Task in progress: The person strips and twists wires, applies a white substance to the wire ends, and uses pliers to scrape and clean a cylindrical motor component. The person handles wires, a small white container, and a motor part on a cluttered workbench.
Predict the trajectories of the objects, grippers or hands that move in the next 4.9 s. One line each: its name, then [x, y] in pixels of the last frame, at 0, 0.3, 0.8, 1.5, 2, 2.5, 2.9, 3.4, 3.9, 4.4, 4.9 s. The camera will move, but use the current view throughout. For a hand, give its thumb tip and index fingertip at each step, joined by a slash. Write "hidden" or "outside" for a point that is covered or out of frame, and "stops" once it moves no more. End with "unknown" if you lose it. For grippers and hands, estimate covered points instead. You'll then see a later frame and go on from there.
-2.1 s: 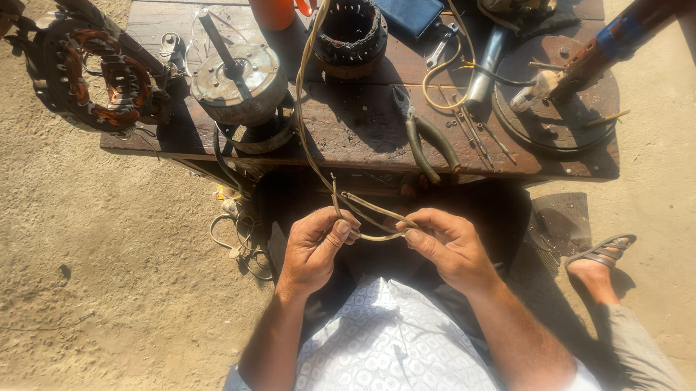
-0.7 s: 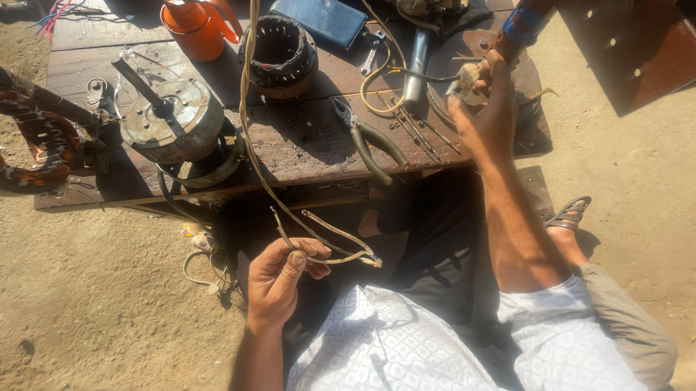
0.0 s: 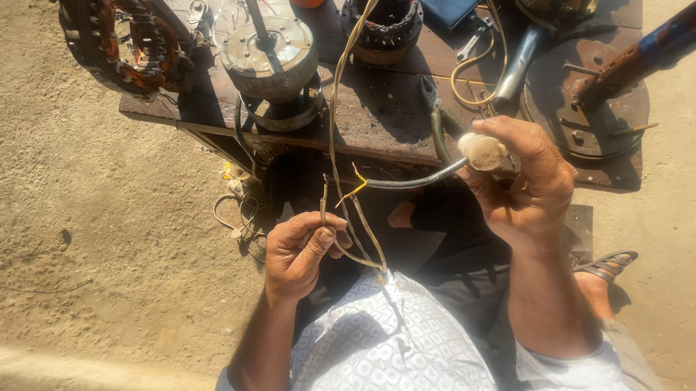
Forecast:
beige twisted two-core wire: [334, 168] [332, 169] [331, 164] [330, 164] [330, 164] [332, 164] [334, 164] [338, 157] [333, 148] [335, 152] [340, 148]
white cylindrical capacitor with black lead: [486, 153] [477, 155] [470, 180] [468, 171] [468, 170] [466, 172] [452, 175] [451, 172] [452, 176] [465, 183] [663, 172]
left hand: [328, 233]/[340, 222] [315, 229]/[326, 219] [319, 230]/[330, 219] [324, 235]/[336, 224] [324, 236]/[336, 225] unknown
right hand: [459, 163]/[489, 127] [456, 176]/[479, 130] [461, 202]/[477, 146] [445, 194]/[471, 148] [445, 192]/[471, 149] [443, 192]/[469, 149] [429, 192]/[453, 149] [423, 192]/[444, 143] [425, 195]/[443, 150] [437, 201]/[464, 157] [617, 165]/[673, 153]

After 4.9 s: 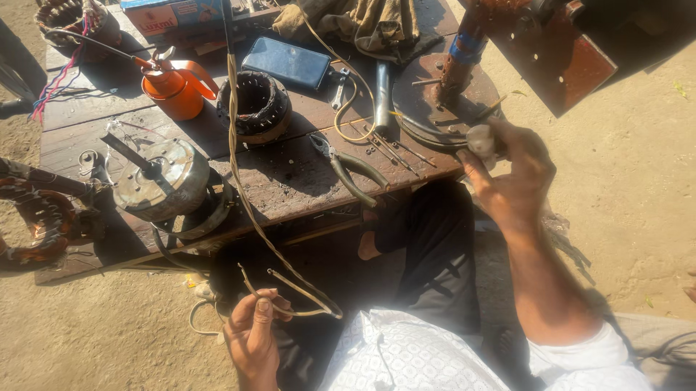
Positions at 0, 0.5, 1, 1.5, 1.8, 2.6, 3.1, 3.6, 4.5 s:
beige twisted two-core wire: [256, 225] [257, 223] [261, 223] [260, 224] [259, 225] [261, 230] [259, 236] [249, 241] [313, 300]
white cylindrical capacitor with black lead: [482, 142] [480, 117] [477, 119] [485, 133] [487, 131] [466, 136] [422, 104] [398, 115] [398, 115]
left hand: [264, 300]/[274, 293] [267, 295]/[276, 290] [268, 296]/[277, 291] [268, 298]/[277, 293] [268, 298]/[277, 294] [270, 299]/[277, 293] [266, 301]/[274, 294] [265, 289]/[275, 279] [292, 286]/[288, 267]
right hand: [460, 147]/[484, 124] [461, 122]/[488, 94] [456, 124]/[482, 97] [464, 134]/[498, 117] [464, 132]/[498, 115] [445, 134]/[479, 113] [403, 109]/[427, 89] [348, 237]/[350, 222] [445, 201]/[423, 195]

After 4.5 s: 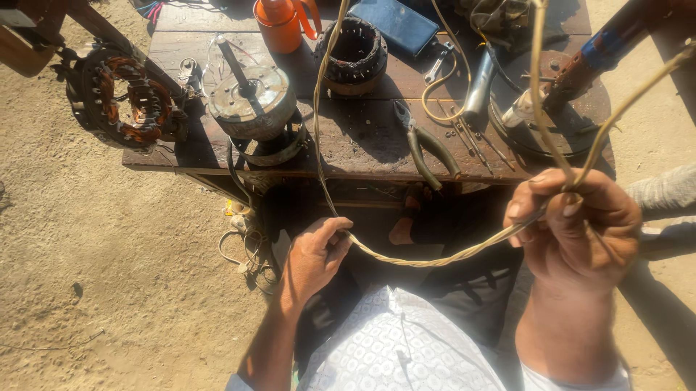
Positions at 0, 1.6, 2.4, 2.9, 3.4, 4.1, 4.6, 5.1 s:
beige twisted two-core wire: [375, 256] [181, 199] outside outside outside [6, 49] [22, 68] hidden
left hand: [345, 239]/[348, 220] [53, 258]/[98, 232] outside [57, 111]/[54, 110] [13, 98]/[9, 96] [92, 109]/[47, 99] [311, 164]/[268, 142] [292, 167]/[246, 142]
right hand: [573, 203]/[548, 189] [252, 192]/[229, 155] outside outside outside outside [365, 170]/[367, 160] [491, 122]/[501, 116]

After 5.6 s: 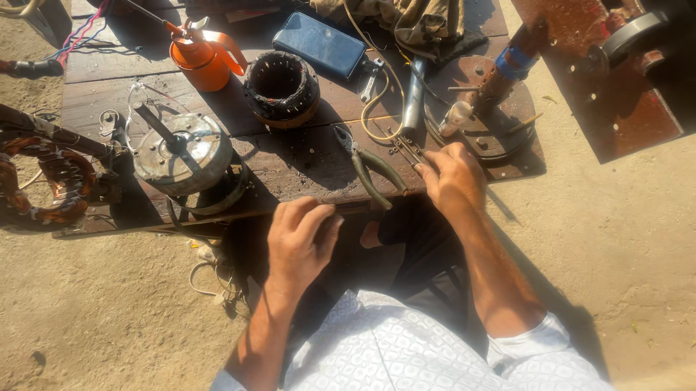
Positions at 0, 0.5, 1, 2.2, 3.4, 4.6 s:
pliers with dark green handles: [364, 161] [364, 161] [328, 141] [338, 137] stops
bunch of long thin bolts: [411, 153] [420, 160] [415, 159] [439, 170] [408, 184] [236, 211]
left hand: [337, 221]/[328, 210] [355, 206]/[355, 183] [392, 165]/[384, 150] [411, 180]/[424, 168] [373, 175]/[381, 158] [219, 214]/[234, 208]
right hand: [417, 166]/[427, 155] [428, 174]/[440, 171] [430, 178]/[435, 167] [438, 189]/[446, 178] [417, 220]/[422, 199] [250, 220]/[243, 210]

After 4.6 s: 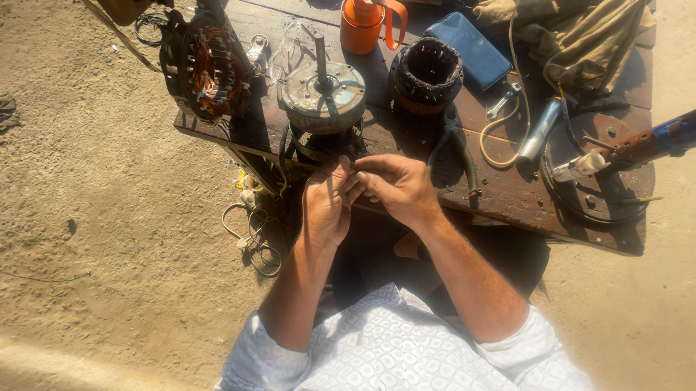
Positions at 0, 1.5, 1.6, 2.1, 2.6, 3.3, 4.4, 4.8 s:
left hand: [341, 158]/[353, 159] [498, 188]/[493, 184] [503, 185]/[498, 180] [482, 196]/[492, 193] [472, 189]/[478, 187] [319, 154]/[317, 146] stops
right hand: [363, 177]/[359, 164] [546, 206]/[553, 203] [549, 201]/[554, 200] [542, 186]/[546, 181] [540, 193]/[543, 187] [405, 155]/[402, 146] [342, 148]/[349, 138] [339, 146]/[346, 136]

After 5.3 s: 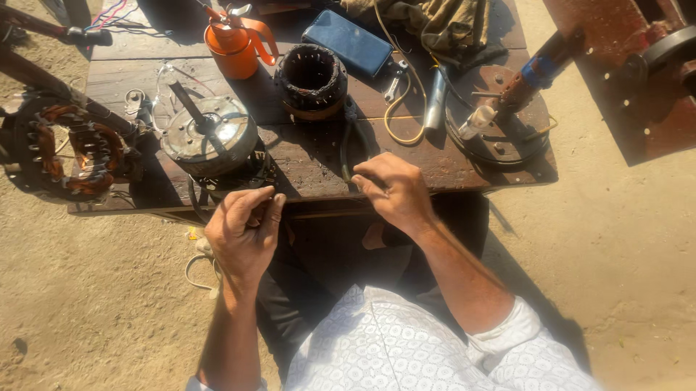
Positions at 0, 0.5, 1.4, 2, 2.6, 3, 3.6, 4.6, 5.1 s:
left hand: [281, 195]/[271, 188] [411, 173]/[412, 167] [411, 175]/[408, 170] [413, 200]/[408, 194] [254, 203]/[242, 201] [227, 188]/[215, 184] [244, 201]/[228, 200] [252, 207]/[238, 213] [256, 204]/[240, 213]
right hand: [357, 179]/[357, 169] [445, 167]/[447, 158] [502, 141]/[509, 139] [504, 133]/[507, 131] [515, 147]/[514, 133] [305, 171]/[294, 161] [289, 157]/[282, 151] [378, 164]/[379, 156] [477, 151]/[515, 128]

